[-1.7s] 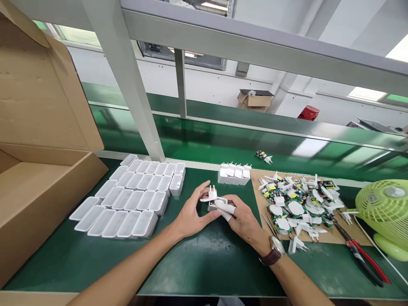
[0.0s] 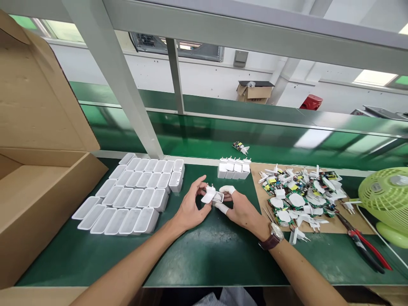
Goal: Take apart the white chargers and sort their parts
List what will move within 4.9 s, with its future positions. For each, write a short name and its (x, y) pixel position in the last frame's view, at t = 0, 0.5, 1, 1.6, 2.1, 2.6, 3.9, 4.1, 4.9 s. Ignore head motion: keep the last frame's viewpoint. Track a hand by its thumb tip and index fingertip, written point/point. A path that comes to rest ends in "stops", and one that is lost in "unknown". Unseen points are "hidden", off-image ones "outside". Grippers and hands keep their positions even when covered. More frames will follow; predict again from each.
white charger casing: (216, 198) (217, 196) (216, 197) (218, 194) (219, 198) (218, 196) (215, 170) stops
circuit board with plug: (210, 195) (215, 183) (215, 182) (213, 189) (214, 192) (218, 190) hidden hidden hidden
circuit board with plug: (238, 146) (238, 146) (238, 146) (238, 146) (238, 146) (238, 146) (191, 140) (195, 153) (212, 216)
left hand: (211, 201)/(206, 176) (216, 203)/(211, 180) (220, 208)/(215, 185) (215, 199)/(212, 187) (213, 201)/(219, 191) (220, 201)/(223, 195) (202, 135)/(200, 133) unknown
right hand: (218, 203)/(215, 194) (223, 191)/(216, 195) (223, 192)/(219, 194) (223, 203)/(218, 196) (219, 203)/(221, 192) (215, 208)/(219, 180) (216, 203)/(211, 189) (216, 202)/(212, 188) (221, 204)/(218, 189)

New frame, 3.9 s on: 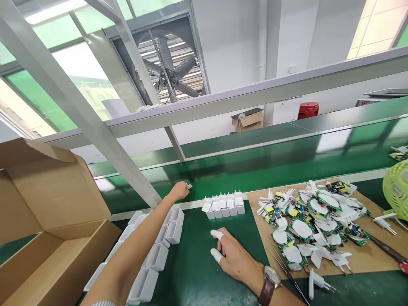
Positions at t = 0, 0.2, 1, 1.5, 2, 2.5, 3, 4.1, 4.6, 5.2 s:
white charger casing: (173, 232) (173, 232) (173, 235) (209, 243) (212, 246) (204, 240) (204, 241) stops
circuit board with plug: (187, 187) (190, 198) (212, 269) (235, 252) (218, 228) (212, 237) stops
right hand: (216, 251)/(208, 234) (216, 249)/(209, 233) (218, 252)/(217, 233) (242, 264)/(233, 239) (224, 236)/(220, 216) (225, 249)/(211, 229) (223, 249)/(208, 230) (224, 248)/(213, 224) stops

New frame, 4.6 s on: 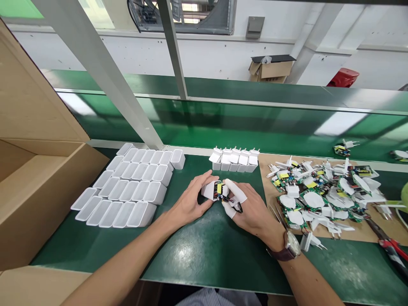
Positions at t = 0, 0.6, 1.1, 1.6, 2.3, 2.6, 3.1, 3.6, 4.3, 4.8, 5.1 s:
white charger casing: (209, 190) (209, 192) (217, 192) (211, 192) (212, 195) (215, 195) (216, 194) (215, 193) (214, 195) (217, 197) (218, 194)
circuit board with plug: (220, 190) (220, 192) (220, 193) (211, 185) (210, 192) (209, 190) (210, 190) (216, 180) (221, 180) (217, 189) (217, 187)
left hand: (212, 198)/(211, 171) (213, 199)/(212, 172) (216, 203)/(222, 185) (209, 191)/(210, 174) (209, 192)/(207, 172) (207, 188)/(207, 174) (207, 188)/(208, 174) (214, 198)/(207, 172) (224, 212)/(213, 180) (220, 208)/(223, 188) (219, 203)/(221, 186)
right hand: (229, 200)/(224, 177) (229, 201)/(224, 178) (233, 197)/(227, 184) (222, 203)/(212, 191) (222, 203)/(213, 191) (221, 202)/(214, 190) (221, 203)/(219, 186) (223, 196)/(216, 187) (223, 194)/(220, 189) (215, 208)/(219, 176) (214, 207)/(219, 175)

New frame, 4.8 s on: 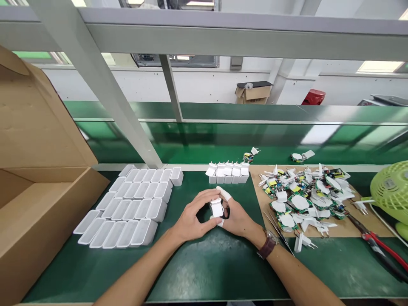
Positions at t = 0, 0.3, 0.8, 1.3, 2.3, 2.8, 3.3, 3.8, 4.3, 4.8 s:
white charger casing: (217, 208) (217, 206) (216, 205) (198, 173) (212, 178) stops
circuit board with plug: (249, 156) (249, 156) (249, 156) (249, 156) (237, 141) (320, 169) hidden hidden hidden hidden
circuit board with plug: (297, 157) (297, 157) (297, 157) (297, 157) (297, 157) (297, 157) (259, 149) (244, 227) (223, 239) (231, 243)
white charger casing: (177, 176) (177, 176) (177, 176) (177, 176) (177, 176) (177, 176) (177, 176) (177, 176) (177, 178) (202, 200)
left hand: (219, 217)/(221, 198) (218, 213)/(219, 197) (217, 213)/(216, 203) (202, 179)/(200, 158) (232, 148)/(226, 144) (302, 180)/(302, 168) (265, 150)/(259, 148) (260, 219)/(250, 228) (184, 180)/(182, 174) (201, 209)/(199, 208)
right hand: (215, 220)/(216, 189) (214, 219)/(216, 188) (212, 222)/(214, 189) (241, 186)/(249, 168) (208, 218)/(209, 213) (211, 216)/(214, 214) (212, 214)/(214, 212) (222, 204)/(216, 200) (227, 200)/(221, 193) (243, 254)/(231, 231)

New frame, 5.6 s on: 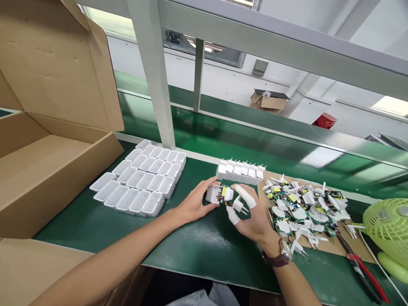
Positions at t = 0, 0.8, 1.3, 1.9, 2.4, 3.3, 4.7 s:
circuit board with plug: (225, 195) (223, 194) (222, 194) (222, 195) (218, 189) (219, 195) hidden
white charger casing: (214, 194) (214, 193) (214, 194) (219, 192) (220, 199) (226, 196) (228, 201)
left hand: (218, 205)/(218, 177) (218, 203)/(220, 178) (219, 204)/(222, 178) (218, 202)/(222, 180) (214, 189)/(219, 185) (221, 202)/(225, 192) (230, 213)/(228, 188)
right hand: (233, 207)/(234, 187) (231, 206)/(231, 186) (231, 206)/(232, 187) (235, 202)/(229, 194) (222, 205)/(216, 195) (228, 203)/(222, 196) (229, 193)/(215, 203)

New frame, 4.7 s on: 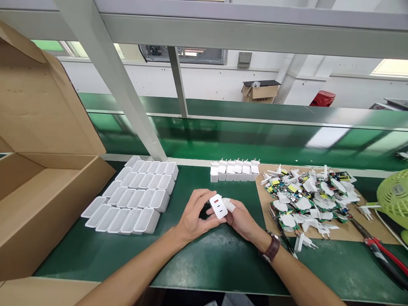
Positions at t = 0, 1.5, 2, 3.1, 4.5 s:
white charger casing: (219, 207) (212, 196) (209, 173) stops
circuit board with plug: hidden hidden hidden (297, 221) (283, 207)
left hand: (224, 218)/(217, 193) (213, 200)/(210, 199) (212, 173)/(205, 166) (224, 208)/(214, 209) (221, 217)/(215, 214)
right hand: (220, 198)/(209, 210) (214, 217)/(220, 184) (216, 214)/(216, 193) (295, 222)/(291, 218) (291, 219)/(284, 216)

